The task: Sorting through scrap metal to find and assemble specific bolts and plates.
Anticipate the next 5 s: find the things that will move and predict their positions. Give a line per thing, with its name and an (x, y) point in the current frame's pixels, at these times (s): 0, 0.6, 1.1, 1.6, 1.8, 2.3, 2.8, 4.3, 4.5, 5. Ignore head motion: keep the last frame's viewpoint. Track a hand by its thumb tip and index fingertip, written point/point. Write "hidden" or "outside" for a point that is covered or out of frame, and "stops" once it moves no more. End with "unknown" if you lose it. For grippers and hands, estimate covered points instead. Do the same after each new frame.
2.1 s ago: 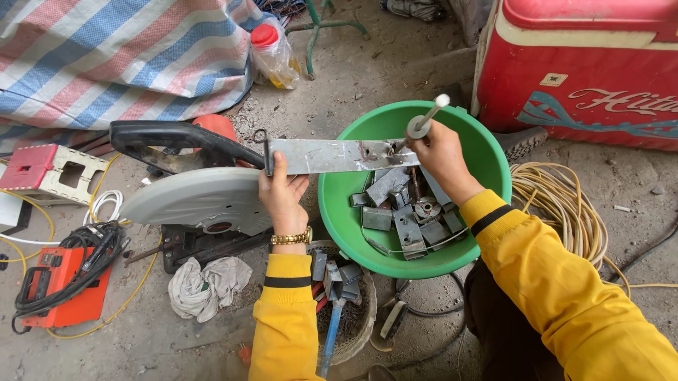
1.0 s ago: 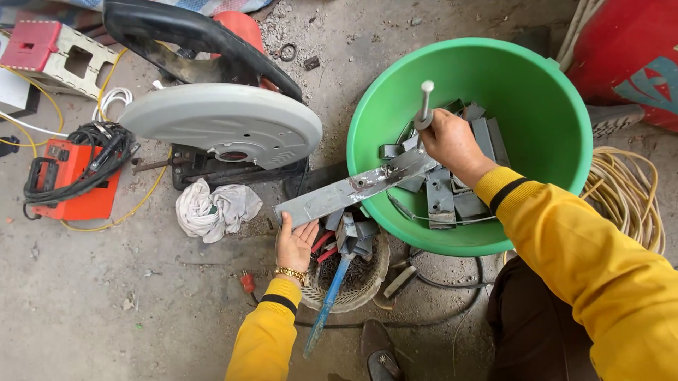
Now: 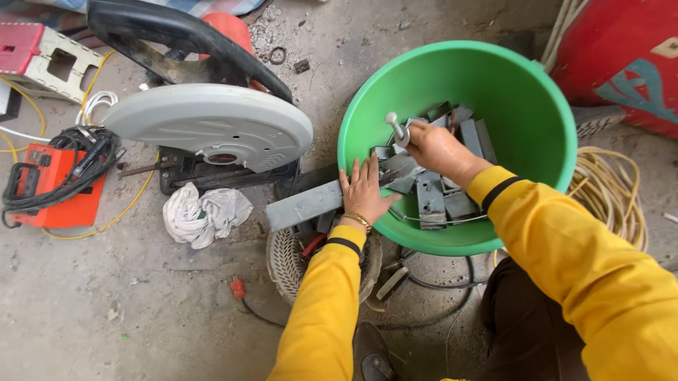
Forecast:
long silver bolt: (399, 131) (404, 129) (404, 131) (399, 136) (394, 139) (375, 136) (369, 155) (375, 165) (369, 157) (371, 149)
silver washer: (403, 137) (408, 134) (409, 136) (407, 137) (403, 138) (382, 144) (376, 156) (379, 164) (375, 158) (380, 156)
left hand: (393, 198)/(373, 156) (391, 193)/(377, 165) (393, 190)/(378, 164) (390, 187)/(375, 163) (389, 187)/(376, 164) (391, 187)/(376, 164) (392, 188)/(377, 168) (400, 182)/(380, 170) (391, 171)/(379, 165) (386, 167)/(380, 165)
right hand: (406, 149)/(413, 142) (407, 144)/(416, 143) (412, 146)/(420, 135) (407, 146)/(414, 137) (403, 147)/(408, 143) (378, 155)/(392, 155) (376, 163)/(387, 162) (386, 168)/(388, 159) (384, 164)/(385, 153) (383, 172)/(375, 143)

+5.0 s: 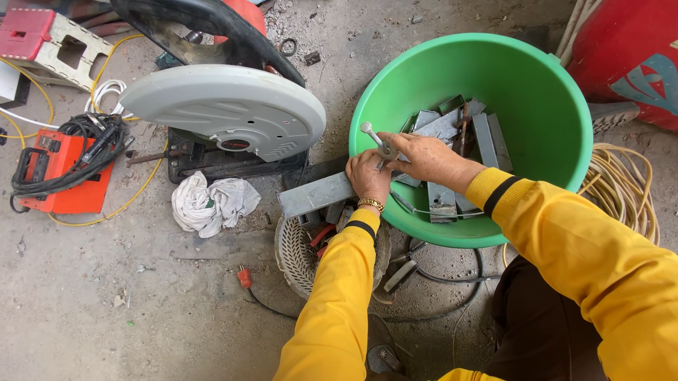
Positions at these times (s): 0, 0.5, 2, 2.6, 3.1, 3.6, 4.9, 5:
long galvanized steel bar with holes: (353, 183) (352, 183) (357, 182) (359, 180) (358, 172) stops
long silver bolt: (379, 143) (385, 142) (423, 116) (430, 111) (475, 102) (476, 139) (423, 109) (452, 77)
silver washer: (387, 151) (387, 155) hidden (474, 108) (474, 108) (474, 108) hidden hidden
left hand: (393, 162)/(387, 160) (393, 164)/(382, 158) (407, 179)/(386, 157) (408, 177)/(386, 156) (401, 188)/(398, 164) (406, 192)/(396, 166) (394, 157)/(382, 145) (392, 165)/(379, 147)
right hand: (391, 166)/(384, 137) (381, 149)/(395, 147) (417, 121)/(430, 122) (417, 120)/(425, 123) (474, 110)/(483, 114) (468, 150)/(490, 144) (427, 120)/(432, 113) (445, 91)/(442, 90)

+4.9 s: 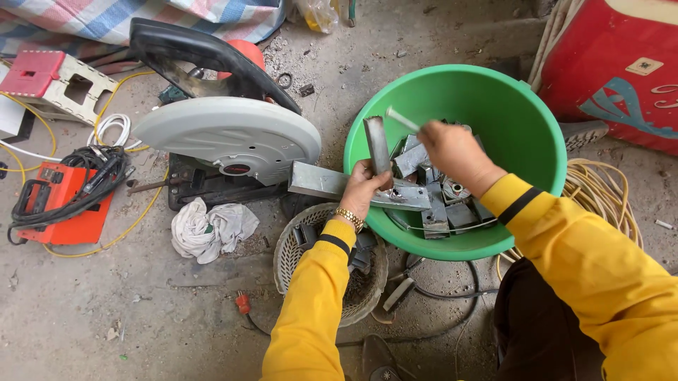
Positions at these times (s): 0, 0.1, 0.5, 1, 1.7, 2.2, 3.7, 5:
long silver bolt: (415, 128) (440, 98) (447, 82) (428, 94) (439, 90) (457, 87) (449, 105) hidden
short square steel tube: (378, 150) (384, 158) (386, 164) (391, 162) (394, 161) (403, 166) (402, 170) (410, 157)
left hand: (390, 173)/(378, 162) (389, 181)/(376, 164) (383, 188)/(376, 166) (391, 188)/(380, 168) (390, 189)/(384, 169) (393, 192)/(390, 173) (403, 182)/(393, 181) (392, 145)/(387, 144)
right hand: (420, 138)/(423, 131) (434, 111)/(432, 110) (438, 84)/(437, 83) (414, 104)/(422, 107) (425, 101)/(430, 102) (451, 83)/(451, 86) (440, 102)/(452, 106) (422, 152)/(430, 154)

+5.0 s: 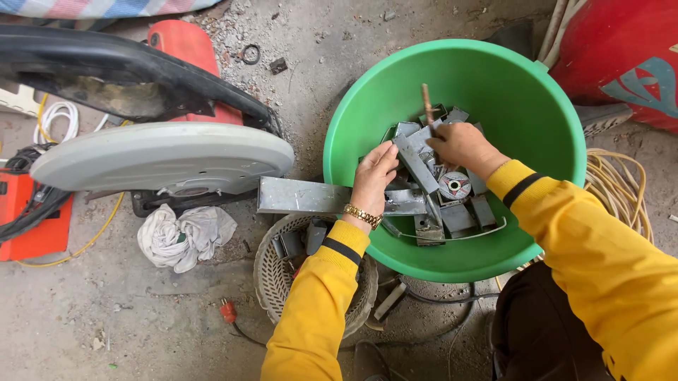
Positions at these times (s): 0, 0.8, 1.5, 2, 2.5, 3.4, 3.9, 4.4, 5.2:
silver washer: hidden (465, 175) (465, 175) (455, 142) (451, 130) (434, 103) (395, 137) (362, 169) (360, 177)
short square steel tube: (416, 163) (418, 170) (420, 178) stops
long rusty bolt: (429, 111) (382, 145) (386, 174) (385, 167) (407, 157) (404, 145) (389, 160) (363, 160) (365, 171)
left hand: (395, 149)/(389, 143) (385, 170)/(397, 168) (369, 172)/(393, 188) (370, 166)/(397, 184) (397, 164)/(412, 178) (402, 158)/(406, 166) (378, 174)/(390, 180) (349, 172)/(369, 182) (362, 187)/(369, 169)
right hand: (429, 149)/(439, 148) (392, 189)/(408, 177) (382, 192)/(379, 177) (441, 130)/(445, 122) (457, 135)/(459, 122) (438, 96)/(440, 94) (403, 133)/(403, 129) (393, 154)/(392, 131) (407, 167)/(384, 131)

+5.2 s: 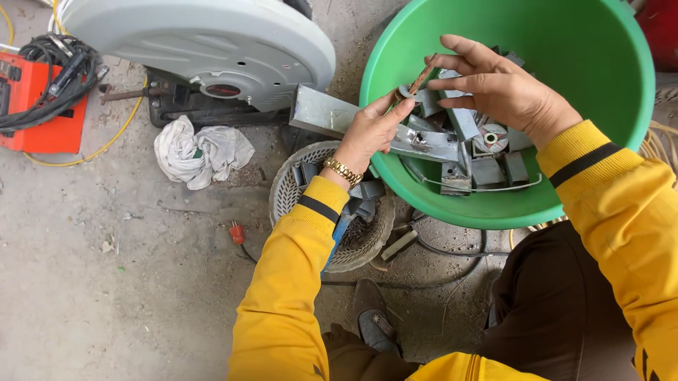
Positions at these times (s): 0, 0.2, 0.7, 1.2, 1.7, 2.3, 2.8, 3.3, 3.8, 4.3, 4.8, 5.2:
long galvanized steel bar with holes: (366, 127) (366, 127) (366, 127) (366, 127) (366, 127) (366, 127) (366, 127) (369, 123) (381, 125) (371, 145) stops
silver washer: (406, 93) (417, 91) (444, 83) (436, 76) (432, 112) (437, 132) (481, 76) hidden hidden hidden hidden hidden
long rusty bolt: (410, 89) (419, 84) (443, 78) (436, 72) (440, 67) (455, 53) (514, 13) (497, 57) (443, 101) hidden hidden hidden
left hand: (407, 103)/(412, 91) (404, 98)/(413, 106) (424, 67)/(411, 116) (420, 83)/(435, 79) (415, 66)/(446, 81) (441, 93)/(456, 103) (437, 90)/(421, 69) (386, 148)/(386, 120) (387, 148)/(373, 115) (395, 155)/(376, 124) (400, 126)/(377, 109) (401, 125)/(397, 114)
right hand: (461, 84)/(439, 42) (453, 85)/(445, 26) (448, 88)/(433, 79) (435, 89)/(433, 62) (442, 66)/(431, 61) (451, 41)/(447, 57) (513, 13)/(493, 28) (508, 63)/(507, 72) (458, 107)/(460, 98) (436, 111)/(432, 116) (430, 102)/(427, 106) (401, 114)/(400, 121)

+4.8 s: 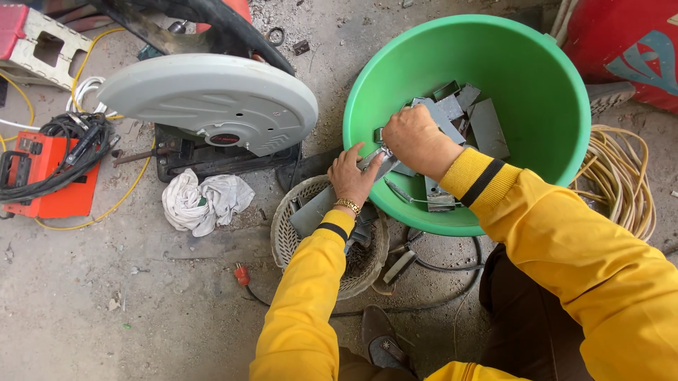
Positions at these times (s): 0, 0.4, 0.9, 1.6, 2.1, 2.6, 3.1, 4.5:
long galvanized steel bar with holes: (360, 175) (361, 174) (356, 181) (364, 176) (372, 160) (404, 118) stops
silver washer: hidden hidden hidden hidden (437, 94) (462, 78) (459, 76) hidden
long rusty bolt: hidden hidden (377, 140) (376, 141) (442, 82) (477, 59) (473, 59) (368, 143)
short drilled steel bracket: (439, 196) (439, 196) (439, 196) (439, 196) (439, 196) (439, 196) (434, 176) (370, 175)
left hand: (384, 159)/(363, 147) (385, 159)/(381, 150) (387, 153)/(381, 152) (389, 149)/(383, 149) (387, 171)/(396, 135) (421, 168)/(413, 160) (449, 208)/(411, 172) (367, 193)/(351, 160)
right hand: (406, 137)/(404, 140) (383, 148)/(383, 154) (373, 156)/(374, 134) (376, 150)/(373, 131) (442, 68)/(438, 75) (474, 53)/(470, 60) (470, 53)/(467, 63) (361, 138)/(378, 143)

